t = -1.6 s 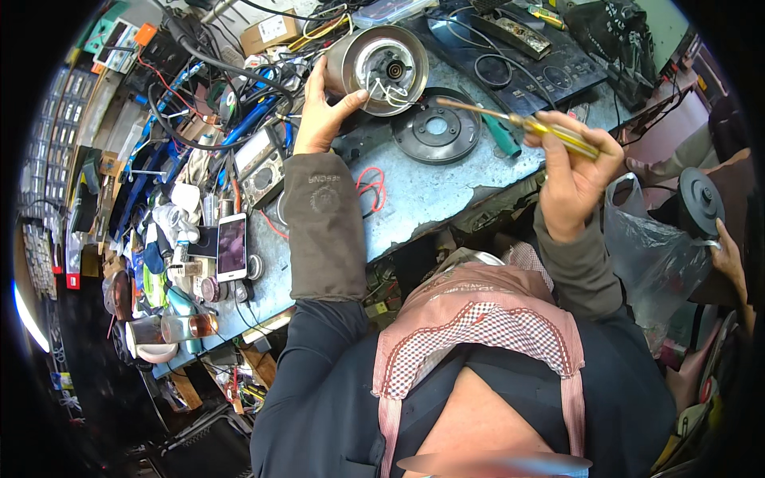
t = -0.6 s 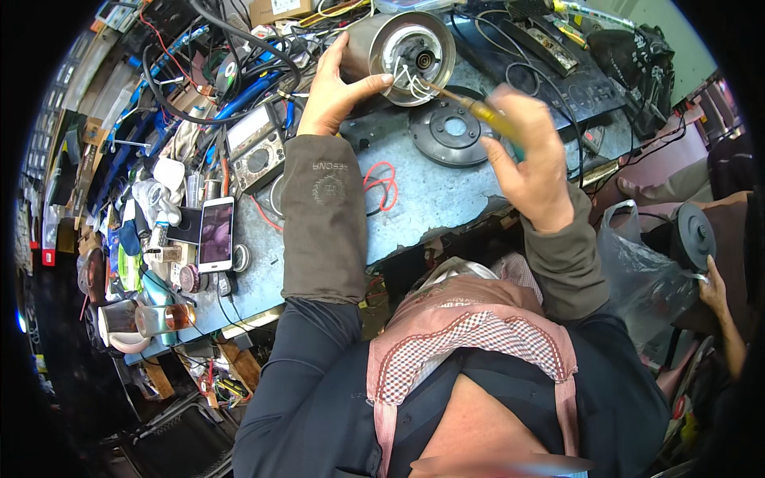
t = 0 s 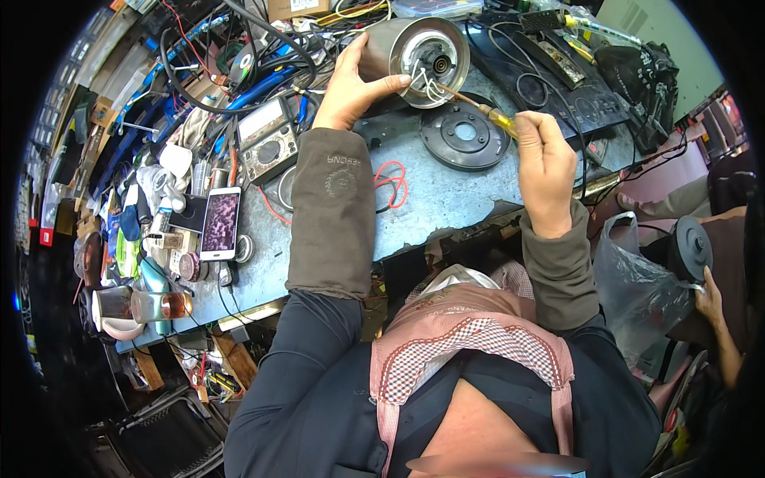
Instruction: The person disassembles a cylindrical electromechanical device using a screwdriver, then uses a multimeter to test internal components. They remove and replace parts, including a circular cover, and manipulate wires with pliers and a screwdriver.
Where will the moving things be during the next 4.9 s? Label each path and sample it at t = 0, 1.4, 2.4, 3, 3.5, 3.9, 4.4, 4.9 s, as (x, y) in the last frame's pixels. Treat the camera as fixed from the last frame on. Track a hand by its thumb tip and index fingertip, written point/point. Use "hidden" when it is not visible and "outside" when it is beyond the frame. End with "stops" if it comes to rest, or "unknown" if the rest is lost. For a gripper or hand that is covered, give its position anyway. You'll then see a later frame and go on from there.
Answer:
yellow-handled screwdriver: (491, 115) (490, 110) (515, 85) (511, 84) (504, 77) (506, 77) (503, 77) (503, 84)
right hand: (507, 127)/(521, 110) (524, 123)/(528, 105) (539, 101)/(544, 92) (530, 100)/(533, 90) (521, 91)/(528, 91) (523, 97)/(533, 80) (530, 84)/(536, 77) (528, 82)/(533, 79)

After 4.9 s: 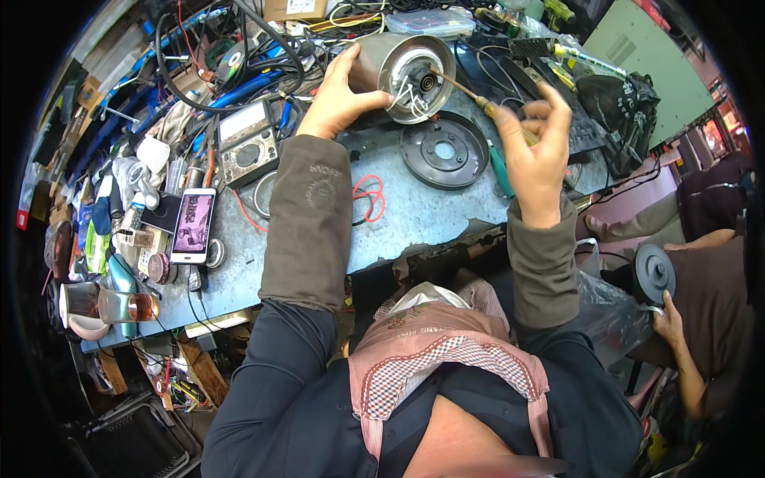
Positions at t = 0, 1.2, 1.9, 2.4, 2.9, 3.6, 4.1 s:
stainless steel kettle body: (408, 76) (406, 75) (407, 77) (406, 77) (389, 64) (403, 75) (402, 74)
yellow-handled screwdriver: (488, 106) (487, 102) (477, 106) (478, 90) (479, 94) (480, 100) (467, 95)
left hand: (390, 100)/(355, 45) (389, 101)/(354, 46) (390, 101)/(355, 45) (391, 100)/(356, 45) (368, 94)/(347, 49) (377, 98)/(351, 47) (384, 98)/(353, 47)
right hand: (512, 106)/(518, 103) (496, 115)/(507, 103) (496, 115)/(520, 105) (494, 92)/(507, 87) (445, 123)/(462, 105) (480, 115)/(490, 94) (482, 106)/(492, 101)

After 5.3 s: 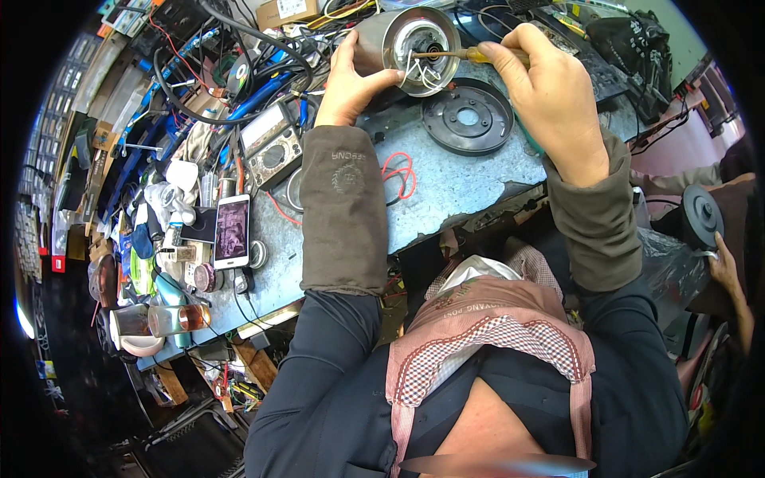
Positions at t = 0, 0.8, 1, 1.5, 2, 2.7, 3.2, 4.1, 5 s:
yellow-handled screwdriver: (471, 54) (468, 51) (472, 48) (460, 53) (457, 54) (464, 43) (520, 64) hidden (488, 98)
right hand: (500, 57)/(499, 50) (487, 57)/(489, 49) (494, 58)/(496, 53) (480, 63)/(482, 55) (484, 62)/(474, 45) (473, 42)/(490, 33) (548, 78)/(550, 69) (432, 39)/(437, 48) (411, 122)/(412, 119)

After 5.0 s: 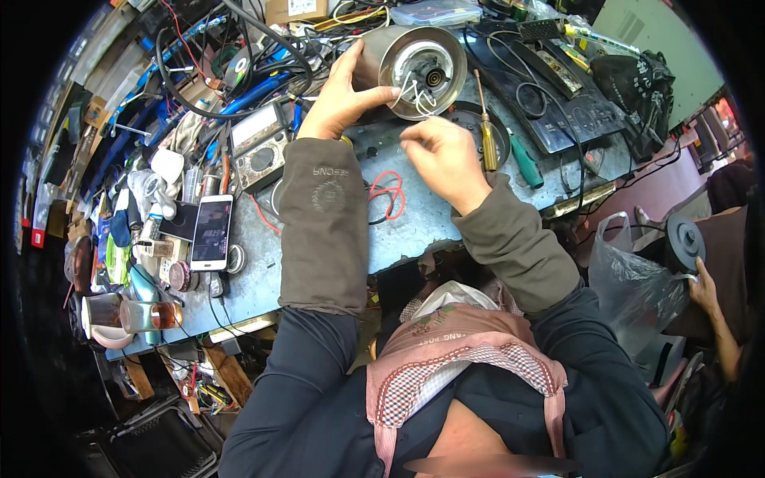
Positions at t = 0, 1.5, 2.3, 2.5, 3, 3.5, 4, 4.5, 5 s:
stainless steel kettle body: (414, 71) (389, 80) stops
blue-handled pliers: (296, 116) (296, 116) (296, 116) (296, 116) (296, 116) (278, 87) (246, 104) (468, 249) (484, 192)
black round kettle thermostat connector: (432, 78) (405, 132) (407, 157) (405, 156) (411, 155) (411, 155) (411, 155) (411, 155) (389, 142)
left hand: (395, 94)/(361, 44) (405, 152)/(367, 103) (377, 180)/(352, 155) (323, 203)/(312, 191) (287, 126)/(282, 120) (288, 102)/(259, 101) (232, 116)/(220, 105) (443, 228)/(445, 186) (401, 144)/(374, 130)
right hand: (405, 140)/(407, 137) (427, 157)/(410, 138) (430, 159)/(420, 156) (433, 157)/(423, 154) (426, 218)/(421, 217) (425, 214)/(420, 212) (417, 213)/(416, 207) (453, 235)/(421, 236) (482, 181)/(453, 173)

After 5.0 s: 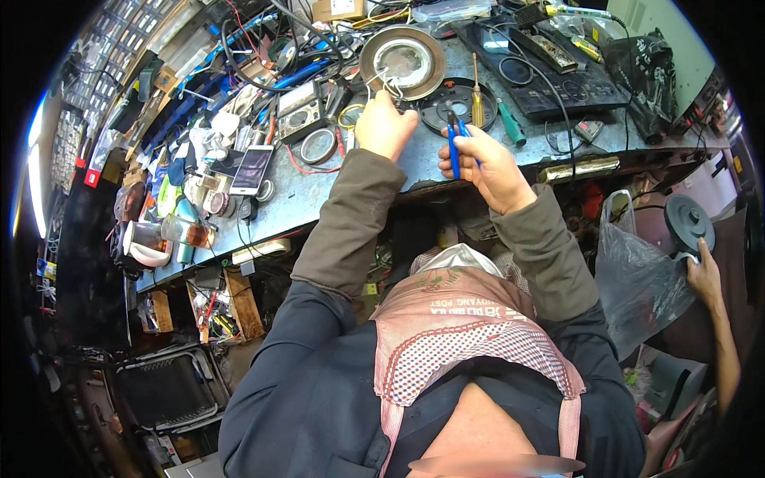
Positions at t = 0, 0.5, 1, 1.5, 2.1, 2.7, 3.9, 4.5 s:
stainless steel kettle body: (403, 63) (403, 63) (403, 63) (403, 63) (403, 63) (403, 63) (392, 72) (390, 74)
blue-handled pliers: (455, 136) (408, 111) (402, 109) (400, 111) (396, 118) (403, 119) stops
black round kettle thermostat connector: (394, 108) (389, 105) (391, 108) (390, 109) (386, 109) (379, 112) hidden hidden
left hand: (409, 113)/(389, 103) (400, 111)/(391, 105) (400, 113)/(389, 103) (397, 111)/(389, 106) (390, 109)/(387, 105) (391, 112)/(376, 106) (383, 105)/(374, 99) (382, 111)/(384, 118)
right hand: (463, 134)/(443, 131) (412, 122)/(418, 131) (409, 121)/(420, 131) (410, 127)/(408, 127) (398, 142)/(394, 128) (403, 132)/(398, 125) (395, 142)/(387, 136) (402, 146)/(388, 136)

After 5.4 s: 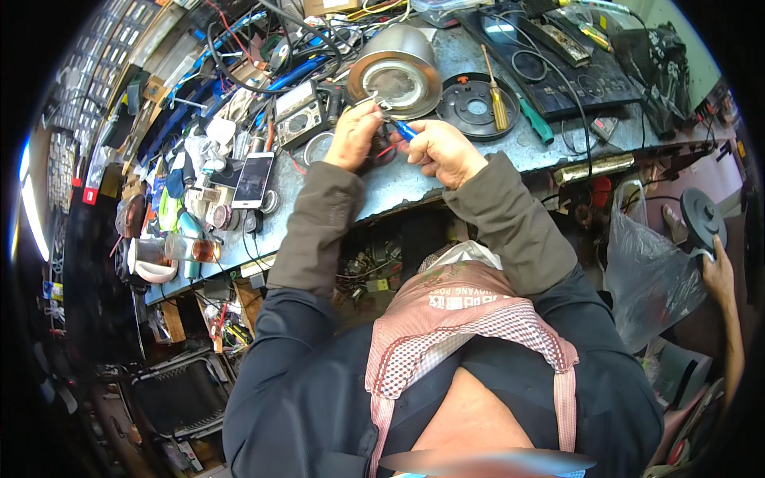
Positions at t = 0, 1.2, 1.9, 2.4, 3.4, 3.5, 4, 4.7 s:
blue-handled pliers: (405, 131) (402, 131) (435, 140) (412, 147) (390, 140) (386, 148) stops
black round kettle thermostat connector: hidden hidden (383, 142) (361, 138) (352, 148) stops
left hand: (377, 115)/(379, 125) (384, 110)/(389, 122) (386, 134)/(356, 123) (371, 146)/(359, 117) (354, 150)/(342, 136) (361, 152)/(345, 138) (364, 156)/(340, 125) (366, 157)/(335, 122)
right hand: (410, 157)/(394, 139) (402, 161)/(392, 147) (427, 160)/(413, 139) (410, 168)/(404, 146) (387, 163)/(388, 143) (383, 168)/(383, 153) (383, 163)/(377, 155) (382, 161)/(380, 157)

